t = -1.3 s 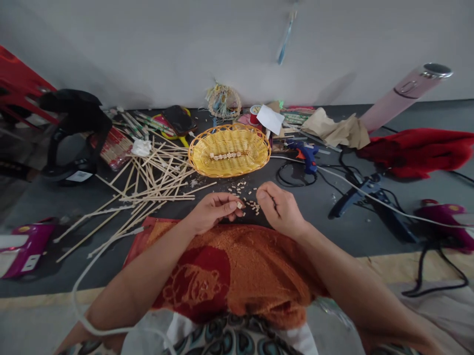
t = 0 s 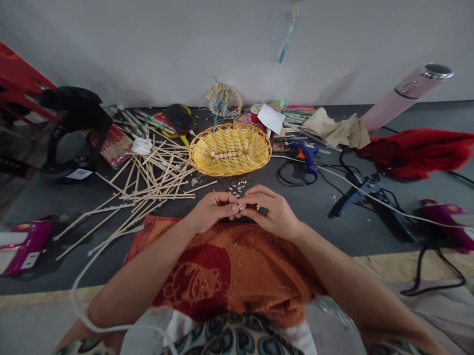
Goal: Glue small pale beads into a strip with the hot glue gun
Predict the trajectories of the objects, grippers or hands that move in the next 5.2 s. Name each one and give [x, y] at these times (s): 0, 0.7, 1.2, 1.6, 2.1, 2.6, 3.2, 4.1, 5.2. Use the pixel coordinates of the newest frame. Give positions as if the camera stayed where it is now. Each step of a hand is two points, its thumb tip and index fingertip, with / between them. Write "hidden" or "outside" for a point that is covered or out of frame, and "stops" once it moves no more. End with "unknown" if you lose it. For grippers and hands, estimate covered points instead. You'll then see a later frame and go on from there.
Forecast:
right hand: [245, 211]/[237, 203] [246, 209]/[242, 202] [245, 210]/[236, 201] [245, 211]/[236, 204] [247, 215]/[237, 204] [249, 213]/[238, 204] [244, 212]/[240, 205] [249, 208]/[238, 202] [246, 209]/[245, 209]

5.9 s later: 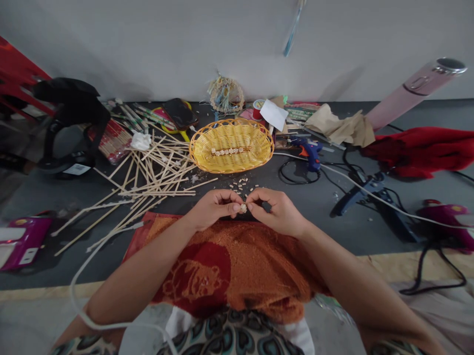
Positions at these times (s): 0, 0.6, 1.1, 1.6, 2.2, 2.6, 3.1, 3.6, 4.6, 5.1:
right hand: [251, 205]/[248, 208] [246, 208]/[239, 202] [246, 207]/[241, 201] [246, 208]/[241, 202] [245, 207]/[241, 203] [246, 207]/[241, 205] [245, 207]/[240, 208] [245, 207]/[240, 204] stops

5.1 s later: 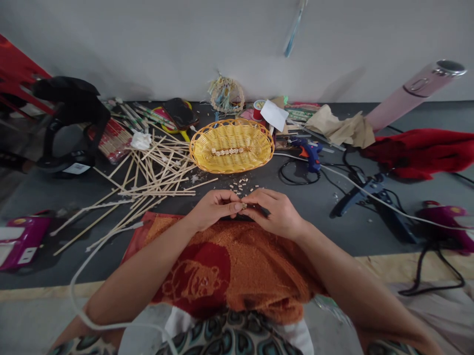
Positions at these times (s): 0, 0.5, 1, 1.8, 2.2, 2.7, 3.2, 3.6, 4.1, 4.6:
small pale bead cluster: [244, 205] [255, 190] [256, 183] [245, 146] [245, 146] hidden hidden hidden hidden hidden
left hand: [244, 206]/[241, 210] [233, 198]/[236, 205] [226, 196]/[232, 202] [225, 193]/[231, 198] [226, 193]/[231, 198] [224, 190]/[232, 196] stops
right hand: [245, 210]/[242, 204] [259, 197]/[253, 189] [261, 187]/[258, 182] [248, 145]/[247, 147] [248, 148]/[245, 146] [214, 146]/[214, 145] [209, 149]/[207, 148] [210, 154]/[209, 151] stops

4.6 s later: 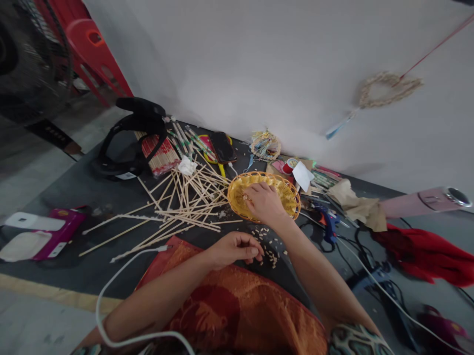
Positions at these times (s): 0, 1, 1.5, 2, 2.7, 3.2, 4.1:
right hand: [247, 199]/[245, 195] [239, 195]/[241, 196] [230, 219]/[218, 211] [281, 207]/[279, 209] [280, 206]/[280, 208] [279, 211]/[275, 209] [278, 203]/[278, 201]

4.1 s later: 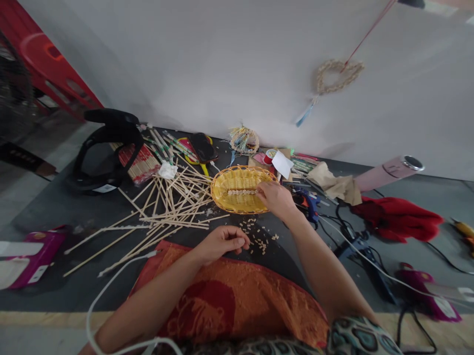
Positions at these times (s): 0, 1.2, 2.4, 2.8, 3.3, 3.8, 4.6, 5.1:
right hand: [260, 193]/[260, 191] [226, 196]/[225, 194] [230, 193]/[229, 189] [230, 194]/[228, 189] [229, 192]/[228, 190] [259, 185]/[257, 183] [261, 195]/[261, 192] [270, 203]/[268, 195]

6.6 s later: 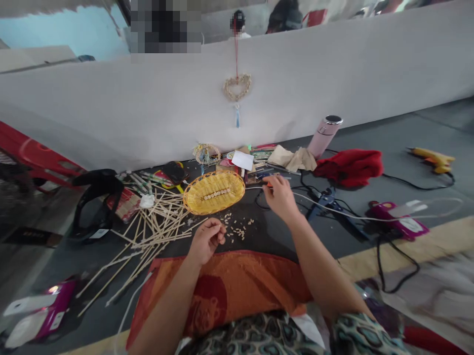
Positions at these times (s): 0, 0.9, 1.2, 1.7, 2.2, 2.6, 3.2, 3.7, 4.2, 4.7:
blue hot glue gun: [264, 177] [287, 183] [254, 189] [240, 203] [231, 213] [229, 214] [229, 214] [230, 213] [241, 201] [273, 175]
left hand: [222, 226]/[221, 227] [219, 226]/[217, 226] [215, 222]/[215, 219] [212, 221]/[213, 217] [207, 220]/[207, 215] [208, 220]/[209, 216] [208, 220]/[209, 216] [209, 221]/[208, 215] [211, 221]/[205, 214] [214, 222]/[211, 216]
right hand: [264, 188]/[262, 182] [274, 188]/[272, 177] [256, 207]/[255, 199] [247, 216]/[242, 213] [240, 219]/[237, 223] [238, 221]/[236, 226] [237, 222]/[239, 227] [239, 221]/[237, 225] [250, 207]/[243, 213] [271, 176]/[274, 181]

